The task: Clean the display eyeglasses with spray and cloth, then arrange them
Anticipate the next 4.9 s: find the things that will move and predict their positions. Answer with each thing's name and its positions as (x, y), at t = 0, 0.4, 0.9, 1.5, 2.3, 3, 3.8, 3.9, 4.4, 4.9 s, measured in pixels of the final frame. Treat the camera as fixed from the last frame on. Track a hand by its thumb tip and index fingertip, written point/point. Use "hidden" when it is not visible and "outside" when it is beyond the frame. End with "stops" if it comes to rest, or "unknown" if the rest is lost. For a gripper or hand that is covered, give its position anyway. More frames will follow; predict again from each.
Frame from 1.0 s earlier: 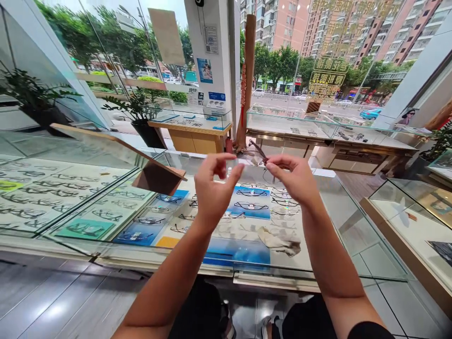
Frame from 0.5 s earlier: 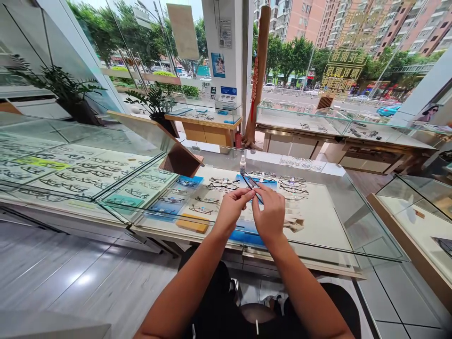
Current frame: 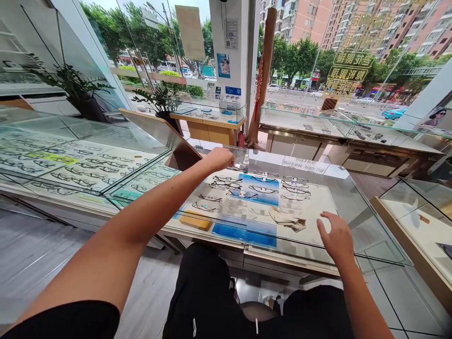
glass-fronted display drawer: (245, 250) (245, 250) (245, 250) (245, 250) (245, 251) (245, 251) (241, 271) stops
right hand: (317, 221)/(318, 215) (321, 224)/(321, 222) (324, 225)/(322, 222) (329, 228)/(327, 223) (330, 239)/(328, 226) (326, 245)/(328, 230) (333, 290)/(330, 277) (333, 293)/(329, 289) (325, 285)/(329, 301) (295, 224)/(282, 218)

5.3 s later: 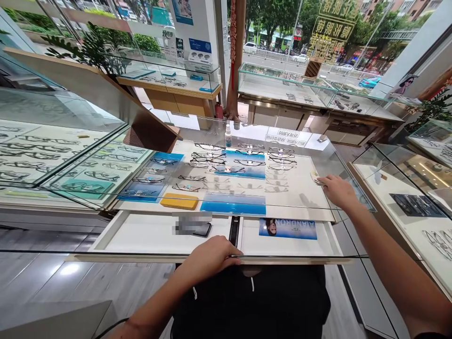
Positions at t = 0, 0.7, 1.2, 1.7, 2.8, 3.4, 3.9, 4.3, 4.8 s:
thin dark-framed eyeglasses: (249, 151) (249, 151) (248, 152) (252, 222) (258, 161) (258, 164) (257, 159) hidden hidden
left hand: (241, 261)/(237, 268) (237, 264)/(241, 264) (239, 264)/(242, 260) (241, 266)/(243, 260) unknown
right hand: (325, 185)/(319, 179) (254, 145)/(256, 142) (253, 146)/(252, 145) (262, 235)/(253, 222) (251, 168)/(257, 158) (249, 165)/(254, 158) (251, 164)/(253, 157) (230, 192)/(229, 189) (253, 183)/(251, 183)

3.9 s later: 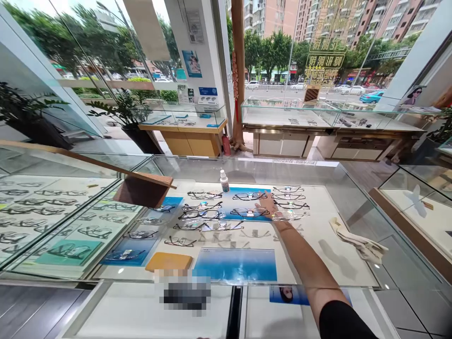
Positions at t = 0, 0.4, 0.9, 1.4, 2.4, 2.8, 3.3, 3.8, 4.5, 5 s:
dark wire-framed eyeglasses: (246, 213) (246, 213) (246, 213) (247, 218) (261, 231) stops
slim metal-framed eyeglasses: (249, 196) (249, 196) (249, 196) (249, 196) (249, 196) (249, 196) (249, 196) (249, 196) (250, 196) outside
right hand: (257, 203)/(259, 193) (232, 249)/(231, 242) (254, 258)/(253, 250) (260, 235)/(255, 222) (255, 245)/(262, 227) (254, 243)/(262, 225) (254, 245)/(261, 233) (250, 275)/(256, 257) (251, 207)/(252, 200) outside/(266, 330)

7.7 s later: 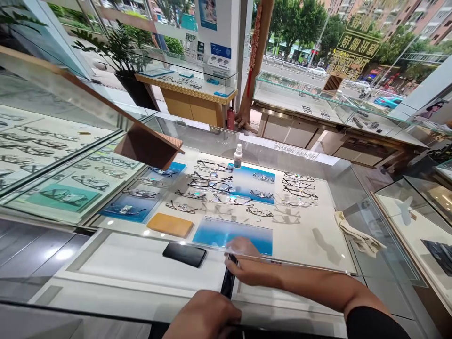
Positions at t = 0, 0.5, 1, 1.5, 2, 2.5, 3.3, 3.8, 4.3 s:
glass-fronted display drawer: (227, 285) (225, 293) (224, 298) (227, 300) (227, 298) (227, 296) (228, 311) (239, 315) (242, 311)
tagged rimless eyeglasses: (233, 200) (231, 199) (241, 290) (243, 240) (235, 239) stops
black-rimmed eyeglasses: (210, 186) (210, 186) (210, 186) (210, 186) (210, 186) (210, 186) (210, 186) (216, 188) (213, 299)
left hand: (226, 330)/(231, 334) outside outside outside outside outside (217, 233)/(214, 234) (212, 187)/(213, 188) (199, 291)/(200, 292)

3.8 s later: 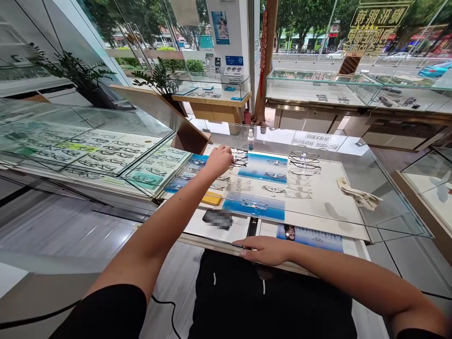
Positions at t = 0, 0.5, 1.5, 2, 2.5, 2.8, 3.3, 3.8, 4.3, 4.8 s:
glass-fronted display drawer: (251, 233) (254, 233) (256, 226) (257, 227) (256, 228) (256, 230) (257, 227) (257, 229) (258, 227) (260, 224)
black-rimmed eyeglasses: (234, 163) (235, 221) (246, 182) stops
dark half-rim eyeglasses: (239, 157) (239, 157) (239, 157) (239, 157) (239, 157) (235, 156) (234, 181) (249, 220) (250, 171) (250, 166)
left hand: (231, 161)/(232, 163) (226, 218)/(227, 221) (244, 183)/(243, 186) (241, 197)/(241, 196) (234, 161)/(233, 162) (234, 159)/(233, 159) (237, 176)/(233, 179) (244, 226)/(248, 224) (254, 185)/(253, 172) (255, 177)/(252, 168)

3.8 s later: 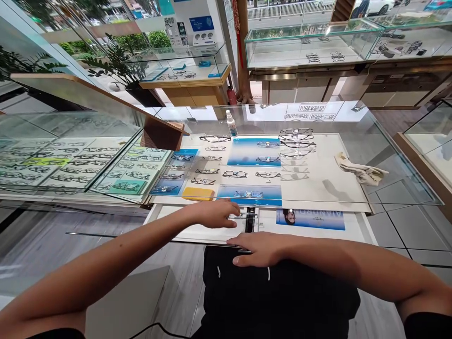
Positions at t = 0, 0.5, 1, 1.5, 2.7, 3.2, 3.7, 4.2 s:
thin-framed eyeglasses: (215, 138) (215, 138) (215, 138) (215, 138) (216, 137) (213, 134) (230, 211) (235, 188)
dark half-rim eyeglasses: (242, 217) (237, 160) (238, 154) (239, 156) stops
left hand: (236, 225)/(241, 220) (244, 175)/(241, 160) (245, 165)/(241, 156) (246, 167)/(243, 158) (216, 146)/(218, 140) (217, 147)/(215, 135) (218, 218)/(232, 208) (226, 203)/(235, 191)
right hand: (232, 266)/(226, 243) (232, 267)/(226, 243) (230, 265)/(225, 244) (231, 264)/(225, 246) (234, 276)/(226, 240) stops

